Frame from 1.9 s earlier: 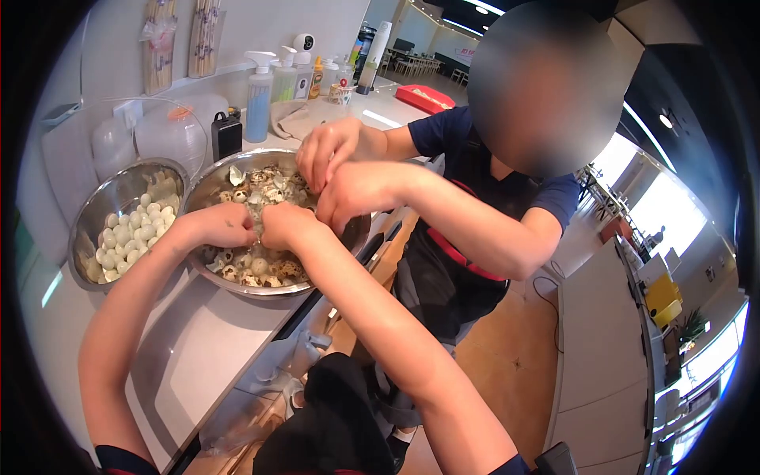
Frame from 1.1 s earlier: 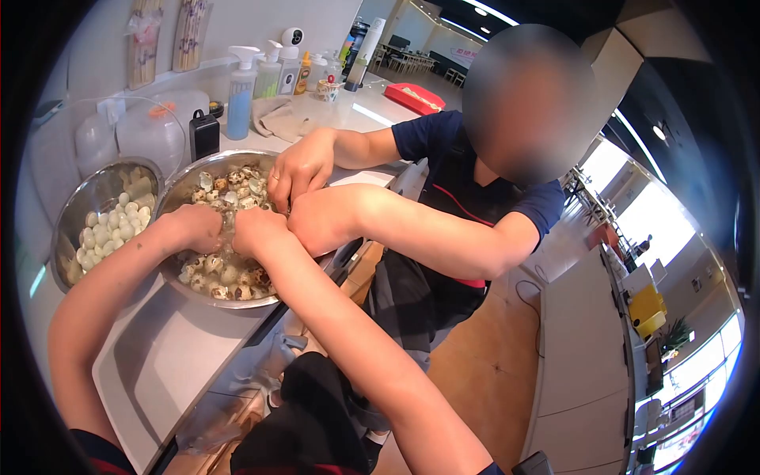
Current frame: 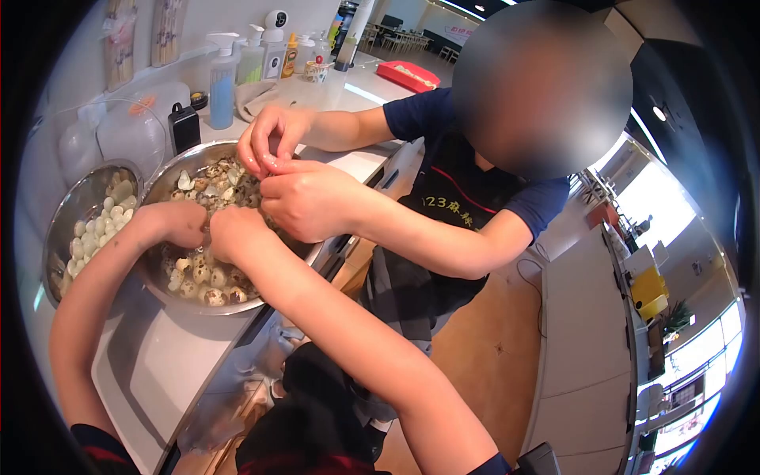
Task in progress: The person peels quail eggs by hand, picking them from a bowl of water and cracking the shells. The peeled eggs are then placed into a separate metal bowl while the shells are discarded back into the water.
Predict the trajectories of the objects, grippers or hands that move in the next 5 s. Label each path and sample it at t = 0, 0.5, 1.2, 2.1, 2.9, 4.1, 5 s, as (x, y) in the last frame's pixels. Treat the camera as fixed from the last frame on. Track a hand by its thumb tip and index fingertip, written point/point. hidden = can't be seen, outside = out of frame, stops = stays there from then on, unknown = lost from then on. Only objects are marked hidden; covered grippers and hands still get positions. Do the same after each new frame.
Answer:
white peeled quail egg: (211, 224) (214, 224) (123, 196) hidden hidden hidden hidden
quail egg: hidden hidden hidden (188, 221) (186, 181) (181, 169) (176, 184)
left hand: (201, 240)/(192, 239) (204, 236)/(199, 232) (130, 178)/(135, 196) (191, 206)/(191, 216) (184, 176)/(194, 180) (165, 161)/(180, 158) (177, 185)/(177, 174)
right hand: (221, 243)/(225, 237) (221, 235)/(229, 228) (233, 224)/(239, 221) (192, 249)/(196, 228) (182, 197)/(186, 170) (192, 172)/(185, 155) (188, 185)/(191, 180)

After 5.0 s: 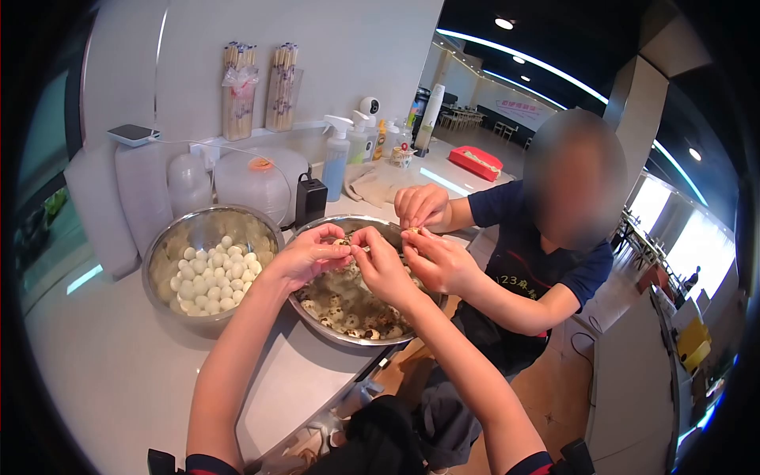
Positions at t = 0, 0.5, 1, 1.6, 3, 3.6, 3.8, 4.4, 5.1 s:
quail egg: (343, 245) (344, 229) (346, 235) (341, 232) (350, 241) stops
left hand: (348, 246)/(342, 238) (335, 223)/(341, 222) (338, 229)/(344, 228) (337, 228)/(341, 232) (346, 238)/(354, 234) stops
right hand: (354, 248)/(356, 244) (351, 249)/(354, 245) (354, 246)/(359, 238) (350, 253)/(353, 249) (359, 239)/(362, 236) (362, 236)/(365, 232) (360, 240)/(364, 235) (366, 235)/(371, 232) (371, 233)/(375, 231)

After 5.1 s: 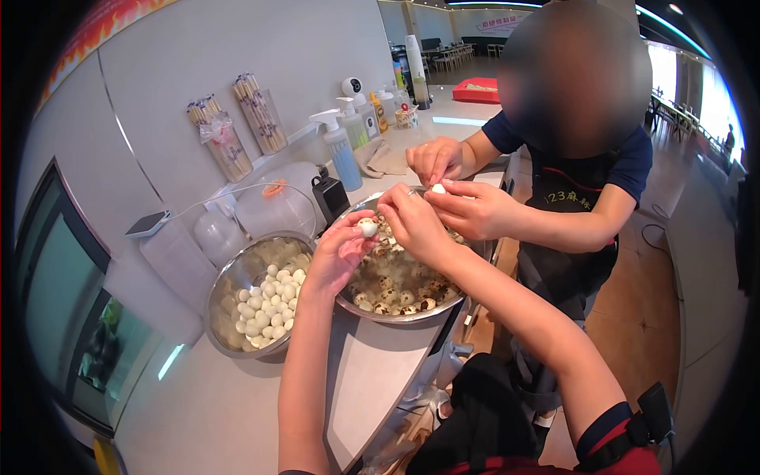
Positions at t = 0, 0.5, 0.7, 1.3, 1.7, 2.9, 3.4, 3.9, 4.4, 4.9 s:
quail egg: (368, 227) (369, 229) (368, 231) (367, 225) (351, 222) hidden hidden hidden hidden hidden
left hand: (361, 228)/(369, 214) (361, 223)/(369, 218) (359, 222)/(366, 218) (360, 225)/(366, 212) (347, 222)/(355, 208) (375, 272)/(369, 269) (372, 283)/(364, 281) (378, 287)/(374, 283) (380, 293)/(376, 289) (390, 272)/(392, 267)
right hand: (383, 209)/(387, 206) (375, 221)/(380, 216) (373, 224)/(377, 219) (383, 205)/(388, 204) (388, 197)/(392, 198) (405, 250)/(408, 248) (409, 264)/(411, 258) (407, 282)/(405, 274) (396, 286)/(393, 277) (401, 260)/(396, 255)

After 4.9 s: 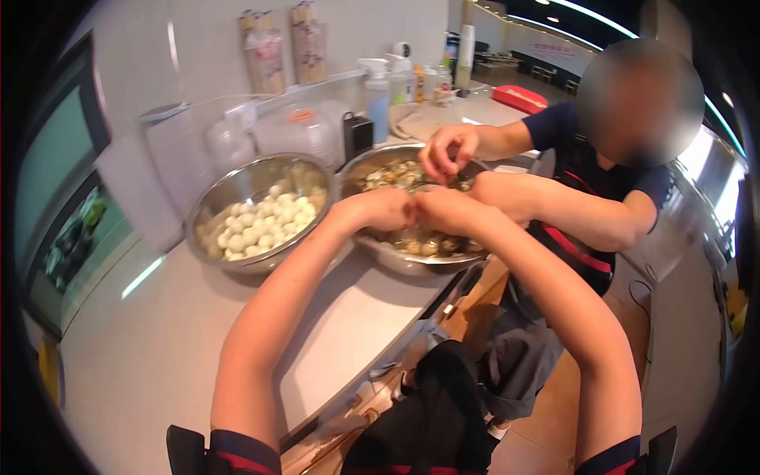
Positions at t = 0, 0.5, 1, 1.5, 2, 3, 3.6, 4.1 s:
quail egg: hidden hidden hidden hidden (404, 207) (409, 224) stops
left hand: (406, 224)/(408, 221) (270, 222)/(269, 221) (305, 172)/(303, 167) (395, 214)/(404, 197) (407, 217)/(407, 203) (410, 243)/(400, 227) (405, 239)/(407, 214) (404, 237)/(398, 221)
right hand: (419, 217)/(414, 212) (420, 226)/(440, 223) (422, 238)/(431, 220) (422, 244)/(436, 228) (425, 245)/(429, 234) (411, 224)/(416, 227) (413, 226)/(413, 224) (416, 239)/(425, 239)

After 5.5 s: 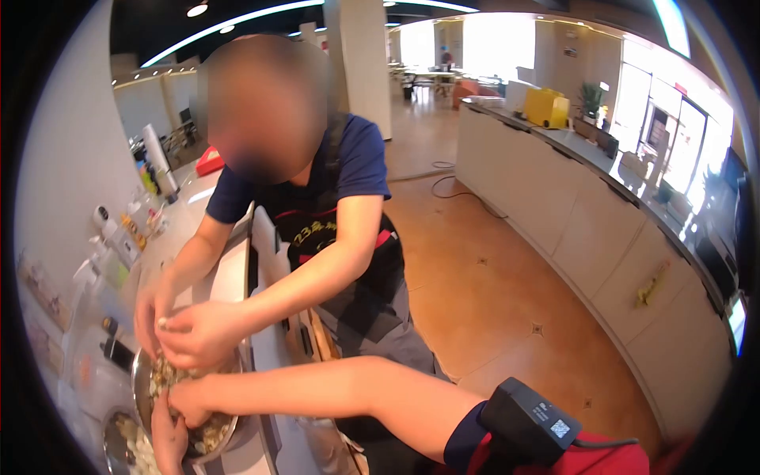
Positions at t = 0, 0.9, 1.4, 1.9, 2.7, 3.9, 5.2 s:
quail egg: hidden (170, 408) (152, 398) (154, 401) (153, 400) (144, 398) (139, 390)
left hand: (178, 418)/(161, 385) (159, 401)/(168, 399) (141, 394)/(156, 396) (144, 395)/(155, 392) (144, 397)/(150, 390) (153, 406)/(141, 390) (138, 395)/(136, 384)
right hand: (194, 422)/(188, 411) (175, 418)/(160, 402) (155, 406)/(152, 394) (153, 400)/(153, 392) (154, 392)/(152, 388) (152, 398)/(148, 392) (154, 386)/(148, 381)

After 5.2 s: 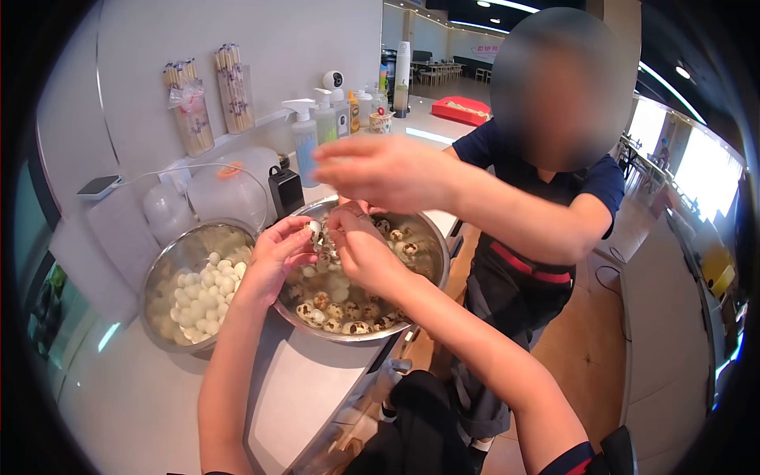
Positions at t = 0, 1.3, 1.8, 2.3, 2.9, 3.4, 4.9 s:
quail egg: (313, 228) (317, 234) (315, 235) (321, 241) (319, 243) (320, 243) (315, 238)
left hand: (309, 231)/(312, 221) (306, 232)/(314, 226) (311, 237)/(310, 230) (321, 247)/(319, 234) (321, 251)/(322, 233) (322, 248)/(326, 232) (315, 237)/(325, 228)

